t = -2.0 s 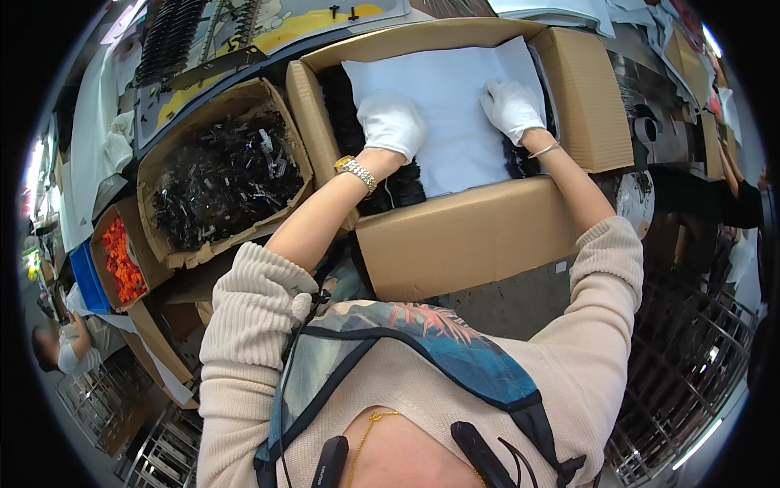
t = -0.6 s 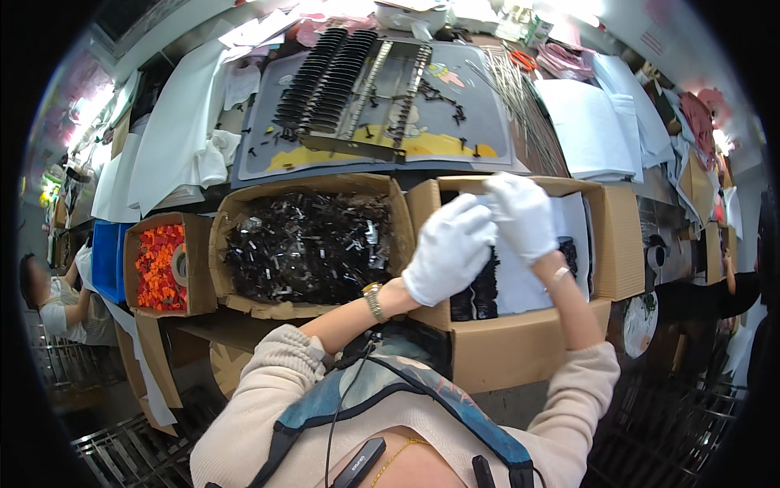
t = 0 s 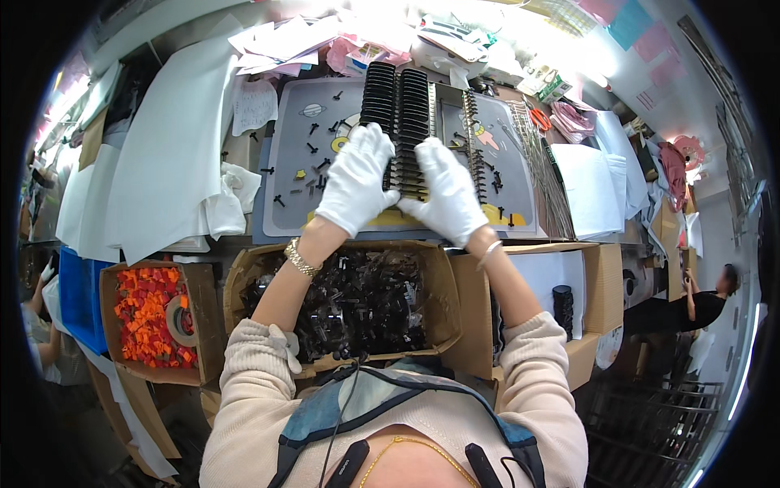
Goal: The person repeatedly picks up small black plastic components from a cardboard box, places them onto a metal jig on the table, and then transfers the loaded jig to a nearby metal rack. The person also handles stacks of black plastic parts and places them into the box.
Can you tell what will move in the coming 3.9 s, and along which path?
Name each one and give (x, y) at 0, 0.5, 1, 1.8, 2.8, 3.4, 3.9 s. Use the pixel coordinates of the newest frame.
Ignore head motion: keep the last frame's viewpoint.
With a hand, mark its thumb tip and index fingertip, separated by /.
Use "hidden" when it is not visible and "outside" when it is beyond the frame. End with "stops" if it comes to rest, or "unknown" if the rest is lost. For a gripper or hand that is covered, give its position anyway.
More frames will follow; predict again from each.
stack of black lenses: (375, 152) (379, 151) (378, 177) (381, 161) (340, 126) (374, 119) (378, 138)
stack of black lenses: (412, 159) (406, 159) (389, 178) (393, 161) (451, 144) (419, 111) (404, 134)
left hand: (389, 189)/(386, 146) (380, 192)/(383, 174) (383, 192)/(372, 158) (388, 171)/(386, 141) (359, 113)/(362, 102) (399, 117)/(387, 116) (380, 149)/(386, 137)
right hand: (411, 197)/(427, 151) (392, 198)/(392, 176) (377, 189)/(398, 151) (395, 175)/(400, 140) (440, 123)/(437, 126) (405, 101)/(411, 107) (402, 154)/(391, 122)

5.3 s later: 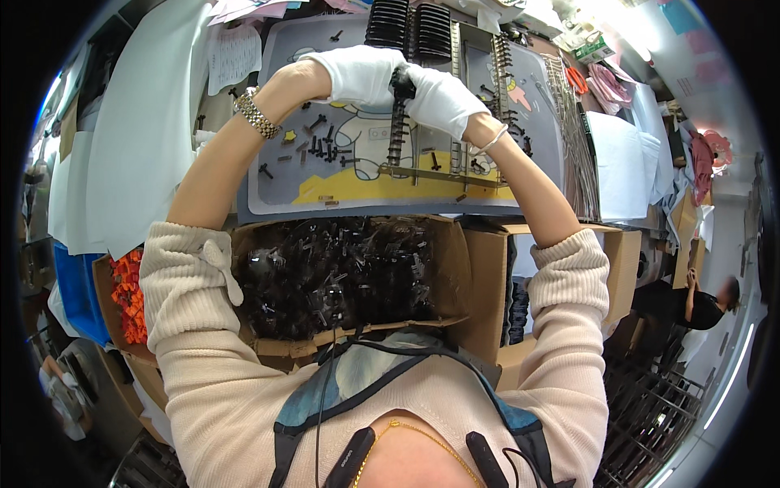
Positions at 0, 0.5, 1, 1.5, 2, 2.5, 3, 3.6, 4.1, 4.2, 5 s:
stack of black lenses: (388, 81) (372, 75) (380, 196) (359, 264) (408, 322) (354, 289) (302, 279) (516, 278) (515, 284) (519, 289) (519, 289)
stack of black lenses: (408, 85) (414, 91) (423, 225) (430, 309) (438, 333) (424, 313) (514, 347) (573, 271) (569, 276) stops
left hand: (394, 90)/(398, 74) (391, 77)/(383, 73) (393, 219)/(399, 130) (381, 254)/(371, 244) (425, 325)/(419, 305) (380, 288)/(366, 252) (327, 269)/(319, 260) (534, 265)/(516, 255) (532, 265)/(512, 264) (538, 269)/(519, 261) (388, 58)/(403, 32)
right hand: (408, 98)/(402, 88) (424, 89)/(424, 79) (407, 208)/(405, 193) (403, 307)/(403, 298) (443, 292)/(416, 310) (431, 248)/(399, 284) (501, 301)/(476, 317) (557, 255)/(563, 246) (558, 251)/(562, 250) (557, 249)/(561, 249) (435, 71)/(440, 37)

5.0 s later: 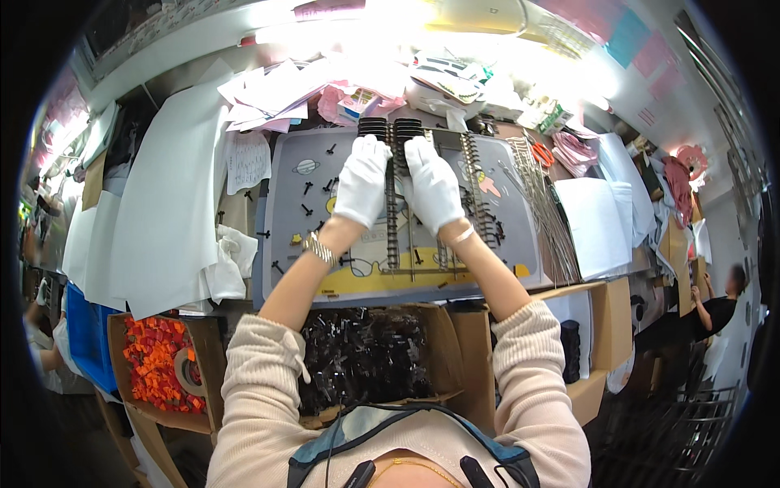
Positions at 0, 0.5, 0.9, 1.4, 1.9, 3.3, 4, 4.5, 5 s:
metal jig with spring clips: (439, 205) (439, 205) (439, 205) (439, 205) (439, 205) (439, 234) (446, 243) stops
stack of black lenses: (372, 137) (383, 163) (392, 161) (335, 117) (370, 143) (358, 179) (316, 322) (518, 354) (498, 338)
stack of black lenses: (409, 137) (399, 163) (401, 160) (426, 179) (407, 139) (419, 166) (365, 389) (568, 323) (558, 331)
left hand: (373, 169)/(383, 145) (387, 178)/(389, 165) (389, 169)/(392, 151) (353, 120)/(356, 112) (388, 135)/(387, 134) (372, 177)/(375, 168) (324, 311)/(319, 306) (528, 349)/(508, 336) (508, 323)/(500, 325)
right hand: (412, 177)/(413, 146) (393, 174)/(396, 170) (394, 173)/(393, 162) (405, 177)/(415, 193) (398, 141)/(391, 127) (395, 167)/(406, 171) (360, 387)/(366, 377) (546, 319)/(551, 319) (547, 319)/(546, 316)

